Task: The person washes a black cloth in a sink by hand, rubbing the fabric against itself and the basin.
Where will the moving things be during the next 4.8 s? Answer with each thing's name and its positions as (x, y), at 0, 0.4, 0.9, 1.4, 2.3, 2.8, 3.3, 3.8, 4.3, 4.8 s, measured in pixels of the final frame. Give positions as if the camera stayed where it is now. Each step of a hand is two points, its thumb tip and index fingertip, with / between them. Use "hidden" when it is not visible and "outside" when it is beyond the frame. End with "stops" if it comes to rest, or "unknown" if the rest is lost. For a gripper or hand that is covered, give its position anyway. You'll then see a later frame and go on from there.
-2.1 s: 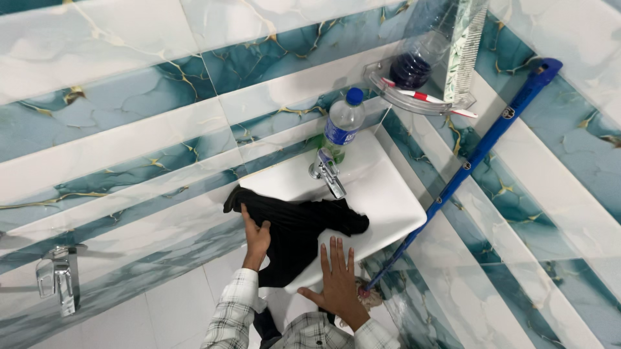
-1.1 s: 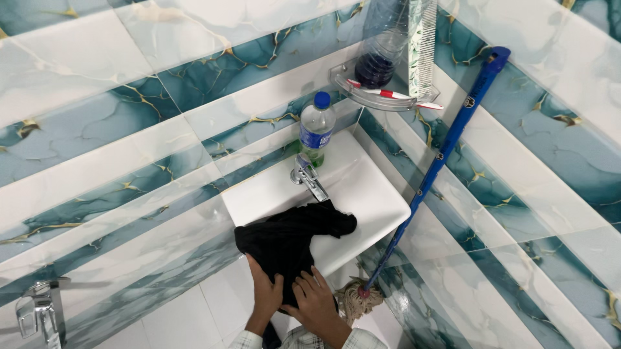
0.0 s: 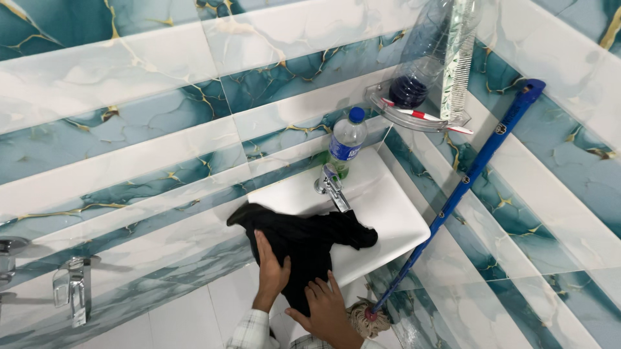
black cloth: (303, 242) (308, 239) (312, 236) (313, 253) (332, 250) (351, 245) (344, 242) (353, 243) stops
left hand: (287, 254)/(262, 229) (298, 230)/(282, 199) (300, 240)/(296, 207) (304, 281)/(269, 259) (330, 304)/(323, 283) (333, 292)/(319, 277) (330, 276)/(323, 268) (330, 279)/(323, 267) (327, 275)/(321, 269) (325, 272)/(317, 269)
right hand: (287, 312)/(309, 292) (299, 306)/(315, 281) (297, 294)/(318, 283) (341, 294)/(344, 278) (364, 271)/(358, 250) (396, 247)/(386, 237) (344, 278)/(340, 268) (360, 276)/(355, 260) (377, 254)/(397, 229) (382, 248)/(413, 246)

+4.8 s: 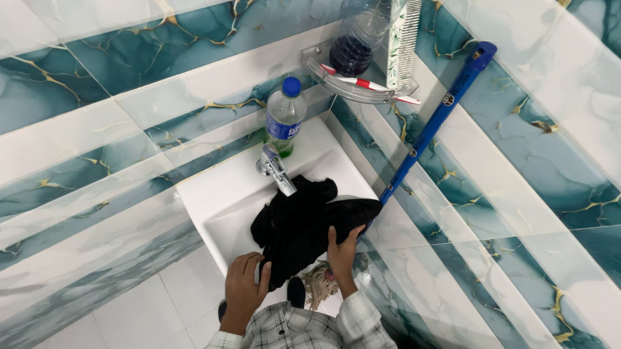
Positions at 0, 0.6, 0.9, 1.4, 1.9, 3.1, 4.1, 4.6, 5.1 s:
black cloth: (303, 225) (310, 225) (308, 222) (308, 220) (297, 231) (314, 195) (315, 193) (315, 195) (314, 202)
left hand: (269, 263)/(261, 259) (272, 265)/(264, 260) (273, 264)/(264, 261) (272, 266)/(264, 262) (273, 267)/(264, 264) (271, 267)/(266, 270) stops
right hand: (331, 226)/(362, 221) (341, 207)/(362, 185) (335, 207)/(357, 187) (318, 210)/(325, 184) (321, 220)/(330, 199) (313, 139)/(316, 125) (311, 134)/(318, 122) (310, 143)/(309, 127) (335, 166)/(351, 153)

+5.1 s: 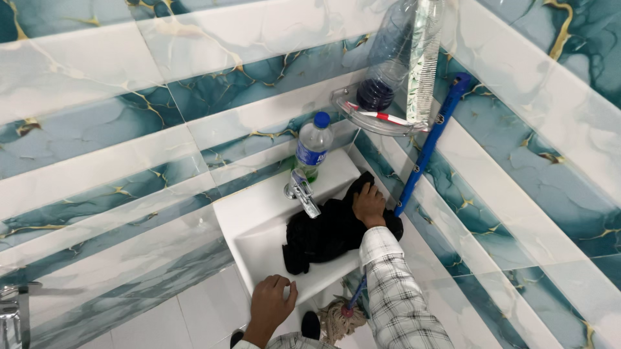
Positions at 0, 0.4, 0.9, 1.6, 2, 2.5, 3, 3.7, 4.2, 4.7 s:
black cloth: (333, 228) (328, 233) (309, 241) (286, 258) (305, 249) (275, 261) (277, 255) (276, 255) (275, 254) (274, 261)
left hand: (293, 283)/(287, 287) (291, 283)/(286, 288) (246, 299)/(234, 295) (237, 310)/(216, 310) (244, 311)/(230, 308) (260, 302)/(239, 289) (254, 257)/(230, 242) (253, 258)/(239, 236) (251, 253)/(225, 233) (266, 291)/(254, 268)
right hand: (354, 195)/(369, 183) (331, 250)/(344, 252) (350, 248)/(353, 244) (313, 309)/(306, 286) (334, 285)/(332, 272) (269, 344)/(274, 314) (284, 314)/(304, 262) (284, 327)/(299, 267) (283, 324)/(299, 272) (285, 323)/(299, 275)

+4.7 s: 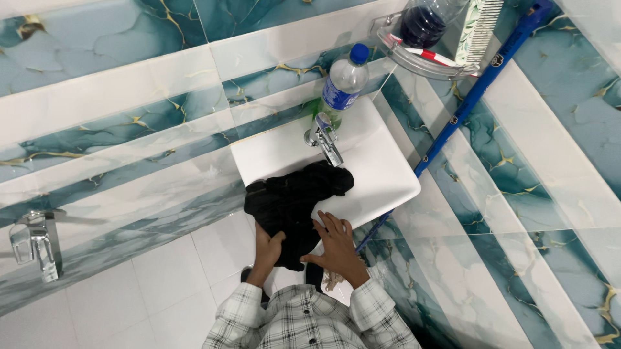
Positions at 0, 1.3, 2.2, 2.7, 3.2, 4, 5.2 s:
black cloth: (291, 206) (309, 190) (313, 174) (310, 185) (308, 193) (308, 177) (308, 197)
left hand: (281, 233)/(270, 211) (283, 138)/(295, 160) (315, 181)/(303, 152) (309, 179)/(313, 160) (339, 176)/(334, 163) (313, 144)/(304, 157) (304, 216)/(296, 188)
right hand: (300, 264)/(315, 221) (296, 198)/(300, 171) (332, 166)/(327, 135) (313, 193)/(320, 159) (300, 187)/(303, 167) (294, 188)/(316, 160) (313, 210)/(322, 185)

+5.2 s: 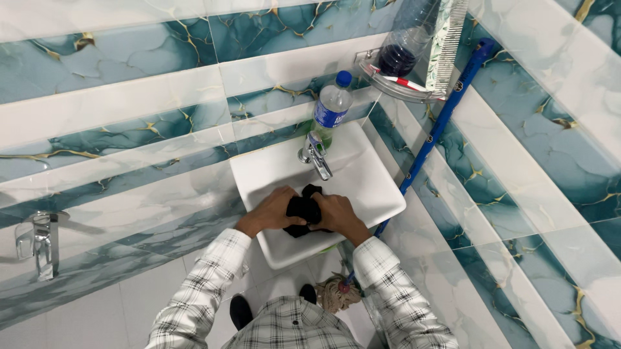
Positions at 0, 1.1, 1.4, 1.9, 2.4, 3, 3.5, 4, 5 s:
black cloth: (304, 209) (336, 218) (353, 219) (338, 211) (342, 211) (341, 201) (283, 215) (285, 208) (301, 201)
left hand: (300, 227)/(292, 201) (292, 200)/(297, 200) (316, 203)/(309, 188) (326, 210)/(320, 203) (291, 230)/(287, 225) (287, 247)/(285, 242) (251, 254)/(242, 246) (271, 199)/(247, 176) (295, 189)/(295, 164)
right hand: (308, 222)/(316, 198) (394, 215)/(396, 204) (409, 219)/(412, 210) (325, 240)/(337, 217) (337, 235)/(345, 230) (358, 219)/(362, 210) (264, 234)/(266, 221) (306, 252)/(310, 232) (330, 236)/(334, 230)

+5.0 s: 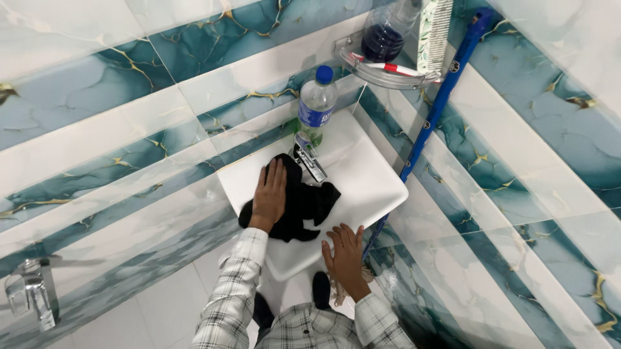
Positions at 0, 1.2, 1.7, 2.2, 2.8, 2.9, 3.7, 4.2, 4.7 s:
black cloth: (293, 204) (295, 198) (279, 220) (276, 213) (272, 225) (269, 231) (307, 223) (310, 223) (321, 213)
left hand: (285, 192)/(281, 166) (269, 197)/(266, 157) (268, 265)/(252, 242) (269, 232)/(244, 208) (265, 240)/(248, 224) (269, 255)/(231, 239) (342, 236)/(343, 212) (287, 273)/(291, 248) (343, 239)/(341, 217)
right hand: (325, 240)/(329, 232) (326, 242)/(329, 234) (316, 237)/(321, 232) (320, 239)/(325, 232) (269, 285)/(271, 259) (295, 280)/(287, 268) (359, 222)/(350, 208) (337, 240)/(328, 225) (383, 201)/(373, 191)

